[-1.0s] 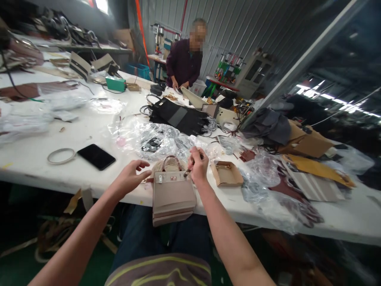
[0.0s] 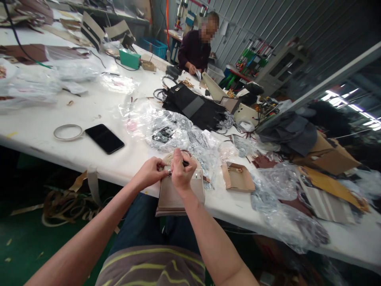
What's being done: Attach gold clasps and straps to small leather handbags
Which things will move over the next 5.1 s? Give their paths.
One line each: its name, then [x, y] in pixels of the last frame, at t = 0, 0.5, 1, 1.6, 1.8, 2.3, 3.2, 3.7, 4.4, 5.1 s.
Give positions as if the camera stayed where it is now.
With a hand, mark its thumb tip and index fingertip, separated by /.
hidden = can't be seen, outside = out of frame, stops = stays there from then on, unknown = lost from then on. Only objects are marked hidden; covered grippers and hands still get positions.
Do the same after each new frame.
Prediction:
beige handbag panel with handles: [176, 195] [175, 194] [175, 194] [173, 194] [173, 195] [174, 195] [176, 197] [182, 193] [186, 191] [182, 194]
small dark hand tool: [181, 165] [183, 164] [176, 162] [181, 164] [180, 159] [176, 155] [181, 162] [222, 176] [221, 171] [221, 171]
left hand: [167, 173]/[166, 172] [167, 172]/[165, 173] [167, 173]/[165, 172] [167, 173]/[166, 171] [167, 172]/[166, 170] [167, 172]/[166, 168] [167, 172]/[167, 168] [169, 170]/[166, 166] [170, 170]/[166, 166] [156, 169]/[156, 164]
right hand: [176, 150]/[176, 167] [182, 148]/[179, 166] [178, 132]/[180, 150] [174, 147]/[175, 166] [180, 137]/[181, 157] [168, 129]/[175, 147] [172, 146]/[172, 164] [215, 152]/[223, 161] [200, 174]/[199, 169] [205, 175]/[206, 167]

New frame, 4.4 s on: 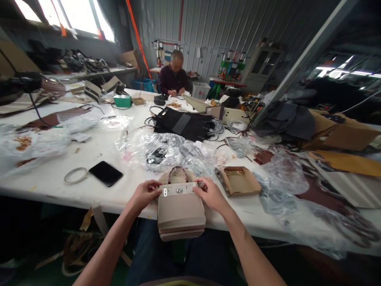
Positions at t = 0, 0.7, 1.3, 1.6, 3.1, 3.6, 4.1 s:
beige handbag panel with handles: [181, 208] [173, 212] stops
long beige tape strip: [100, 222] [100, 222] [100, 222] [93, 223] [128, 218] [152, 222] [175, 226]
left hand: [163, 189]/[162, 186] [149, 192]/[149, 187] [103, 265]/[105, 271] [95, 226]/[93, 223] [130, 226]/[137, 221] unknown
right hand: [195, 188]/[194, 182] [198, 187]/[199, 179] [215, 192]/[220, 188] [213, 194]/[217, 190] [146, 209]/[141, 207] unknown

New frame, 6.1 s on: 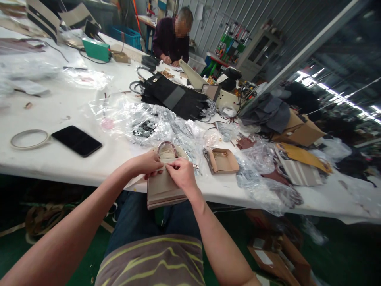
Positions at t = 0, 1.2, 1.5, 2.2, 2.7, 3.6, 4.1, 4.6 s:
long beige tape strip: [152, 172] [150, 188] [142, 192] [144, 193] [145, 197] [154, 196] [156, 181] [153, 177]
left hand: [165, 168]/[160, 174] [155, 191]/[153, 206] [150, 193]/[149, 207] [151, 192]/[151, 206] [153, 200]/[155, 186] [167, 203]/[167, 183] [161, 181]/[166, 189] [160, 172]/[162, 181]
right hand: [168, 165]/[166, 167] [158, 178]/[163, 163] [169, 178]/[167, 168] [153, 189]/[149, 187] [156, 191]/[148, 193] [168, 189]/[165, 194] [159, 168]/[157, 171] [156, 164]/[154, 167]

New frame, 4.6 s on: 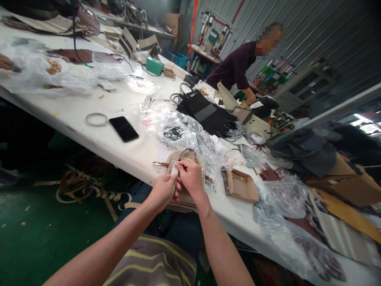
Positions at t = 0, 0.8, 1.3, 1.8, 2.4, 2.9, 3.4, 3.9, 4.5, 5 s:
long beige tape strip: [173, 175] [174, 174] [173, 176] [169, 183] [190, 190] [198, 190] [200, 183] [201, 183] [201, 184] [163, 171]
right hand: [178, 164]/[176, 166] [176, 167]/[174, 171] [176, 167]/[176, 174] [176, 175]/[173, 166] [201, 189]/[200, 179] [207, 179]/[203, 182] [204, 170]/[199, 175] [203, 171]/[201, 170] [202, 174]/[200, 181] [210, 163]/[208, 164]

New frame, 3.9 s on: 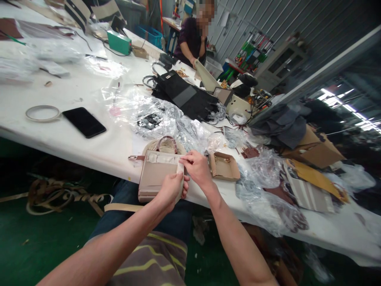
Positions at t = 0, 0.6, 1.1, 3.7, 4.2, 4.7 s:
beige handbag panel with handles: [161, 176] [161, 176] [161, 176] [312, 142] outside hidden
long beige tape strip: [180, 171] [180, 171] [132, 166] hidden hidden [41, 178]
left hand: [185, 168]/[188, 178] [192, 176]/[191, 187] [139, 173]/[137, 184] unknown
right hand: [182, 158]/[179, 157] [181, 161]/[180, 168] [187, 149]/[187, 150] outside [270, 182]/[264, 176] [179, 162]/[177, 165]

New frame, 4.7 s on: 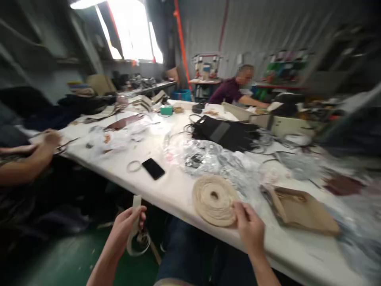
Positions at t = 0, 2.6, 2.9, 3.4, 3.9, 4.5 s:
dark brown handbag panel with handles: outside outside outside [219, 204] [214, 210] [209, 211]

